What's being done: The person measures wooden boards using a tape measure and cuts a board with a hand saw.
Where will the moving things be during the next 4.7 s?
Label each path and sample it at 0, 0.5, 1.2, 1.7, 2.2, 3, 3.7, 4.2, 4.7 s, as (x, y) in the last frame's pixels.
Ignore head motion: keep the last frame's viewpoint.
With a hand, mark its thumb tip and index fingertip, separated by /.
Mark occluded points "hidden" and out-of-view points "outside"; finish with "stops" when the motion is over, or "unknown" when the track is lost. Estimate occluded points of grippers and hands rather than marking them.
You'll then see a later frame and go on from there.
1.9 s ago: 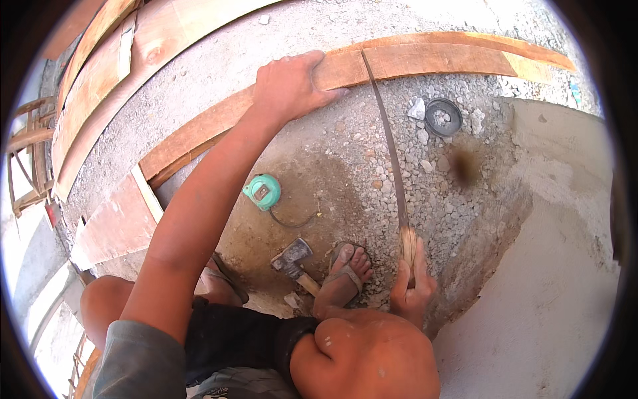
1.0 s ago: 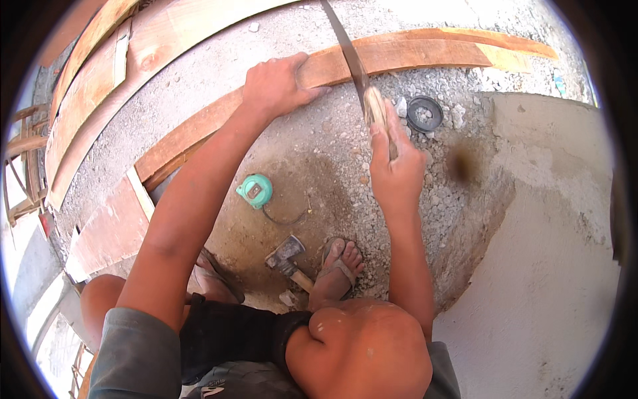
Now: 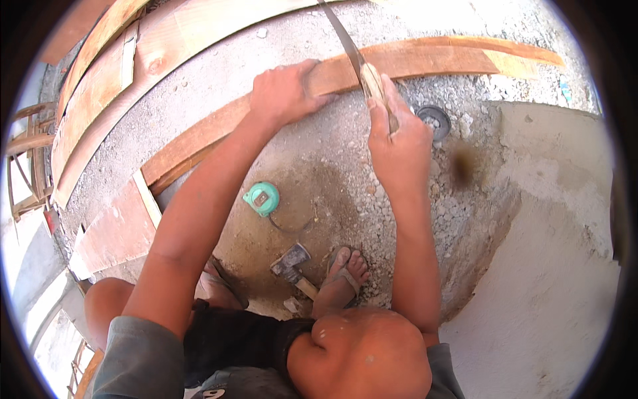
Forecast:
hand saw with wooden handle: (358, 62) (354, 65) (357, 93) (347, 56) (338, 45) (336, 37) (346, 28) (355, 29) (359, 51)
long wooden board with attached plywood piece: (237, 114) (237, 117) (232, 119) (234, 116) (222, 120) (223, 117) (217, 123) (232, 118) (230, 134)
left hand: (331, 100)/(312, 70) (329, 101)/(311, 69) (320, 103)/(303, 71) (329, 101)/(311, 70) (256, 167)/(237, 137) (138, 244)/(134, 219) (113, 174)/(109, 153) (325, 106)/(314, 77) (309, 118)/(307, 94)
right hand: (375, 130)/(386, 103) (373, 126)/(383, 102) (370, 154)/(381, 128) (354, 90)/(366, 69) (366, 94)/(375, 69) (369, 84)/(374, 58) (372, 73)/(381, 49) (376, 88)/(388, 56) (374, 114)/(389, 81)

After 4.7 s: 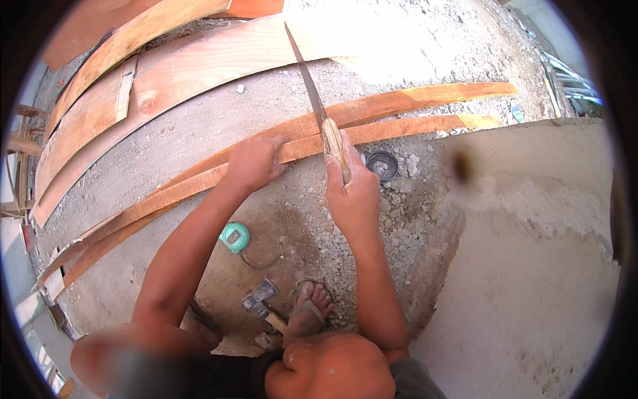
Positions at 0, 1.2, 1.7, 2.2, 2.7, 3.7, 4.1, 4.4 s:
hand saw with wooden handle: (319, 110) (335, 200) (340, 176) (348, 209) (357, 242) (326, 136) (329, 144) (334, 207)
right hand: (330, 161)/(343, 133) (352, 275)/(361, 281) (364, 244)/(369, 261) (359, 280)/(371, 290) (361, 312)/(372, 320) (335, 204)/(343, 216) (336, 205)/(346, 218) (345, 270)/(352, 278)

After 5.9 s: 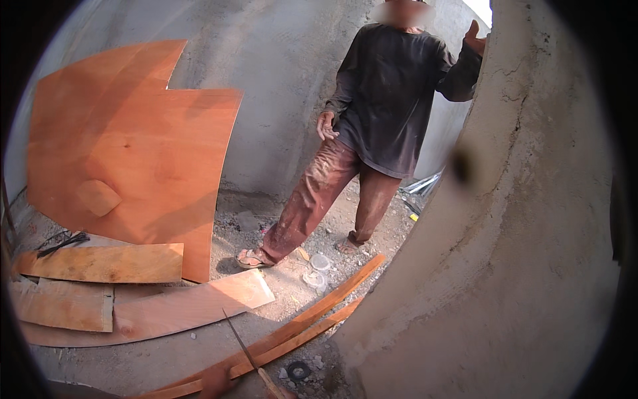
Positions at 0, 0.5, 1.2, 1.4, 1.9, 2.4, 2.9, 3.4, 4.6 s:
hand saw with wooden handle: (250, 358) (260, 353) (260, 357) (267, 357) (259, 354) (206, 344) (245, 348) (280, 359) (276, 365)
long wooden board with attached plywood piece: (194, 386) (183, 387) (180, 390) (183, 390) (182, 388) (180, 393) (178, 388) (185, 386) (184, 387)
right hand: (267, 386)/(271, 390) (277, 387)/(279, 385) (281, 389)/(284, 387) (286, 389)/(290, 384) (280, 385)/(281, 385) (228, 367)/(234, 369) (264, 379)/(271, 382) (308, 386)/(307, 389) outside

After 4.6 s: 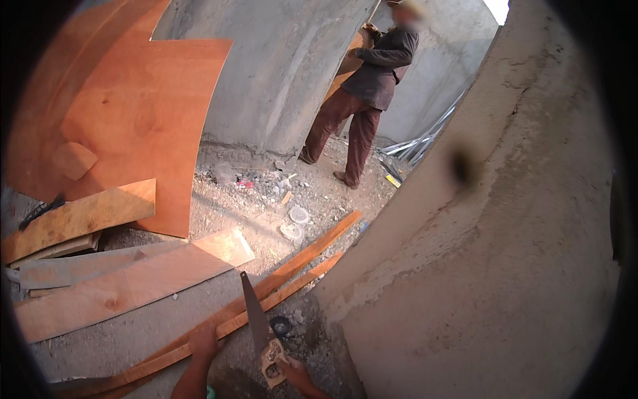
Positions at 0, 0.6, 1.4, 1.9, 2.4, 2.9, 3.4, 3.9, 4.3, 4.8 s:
hand saw with wooden handle: (258, 324) (371, 238) (277, 359) (256, 350) (274, 365) (270, 367) (258, 349) (232, 312) stops
right hand: (276, 360)/(274, 361) (350, 340)/(341, 338) (311, 389)/(310, 374) (282, 377)/(276, 361) (298, 390)/(291, 374) (294, 394)/(289, 378) (276, 374)/(272, 353) (252, 341)/(247, 323) stops

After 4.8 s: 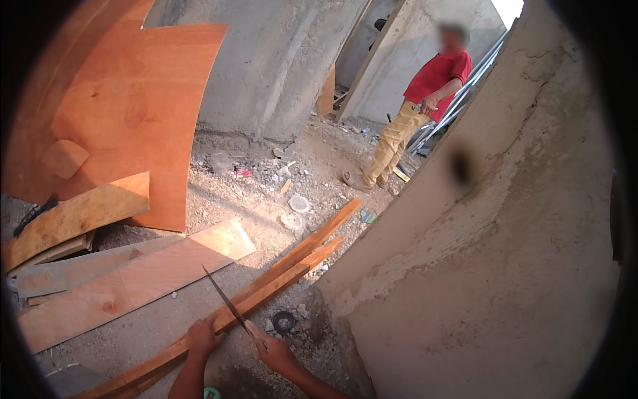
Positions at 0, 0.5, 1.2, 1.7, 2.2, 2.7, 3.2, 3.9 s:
hand saw with wooden handle: (236, 313) (237, 311) (236, 312) (236, 312) (236, 317) (261, 346) (239, 316) (271, 350)
right hand: (256, 340)/(251, 324) (258, 335)/(252, 322) (256, 334)/(250, 319) (257, 333)/(251, 319) (257, 341)/(253, 324) (293, 372)/(292, 354) (267, 341)/(266, 325) (300, 375)/(296, 358)

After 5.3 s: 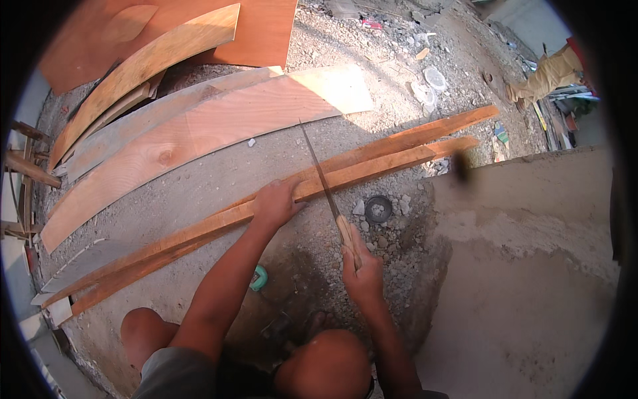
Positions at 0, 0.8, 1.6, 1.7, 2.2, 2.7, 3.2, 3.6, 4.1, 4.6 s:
hand saw with wooden handle: (332, 202) (327, 221) (342, 250) (328, 203) (333, 221) (349, 255) (349, 259) (326, 209) (319, 175) (314, 163)
long wooden board with attached plywood piece: (234, 214) (226, 217) (233, 214) (235, 215) (229, 213) (216, 217) (222, 213) (225, 211) stops
right hand: (347, 255)/(355, 231) (343, 269)/(352, 246) (346, 293)/(357, 273) (334, 247)/(345, 227) (343, 269)/(349, 252) (361, 278)/(367, 261) (366, 299)/(371, 280) (340, 252)/(347, 233) (334, 227)/(341, 209) (327, 209)/(334, 191)

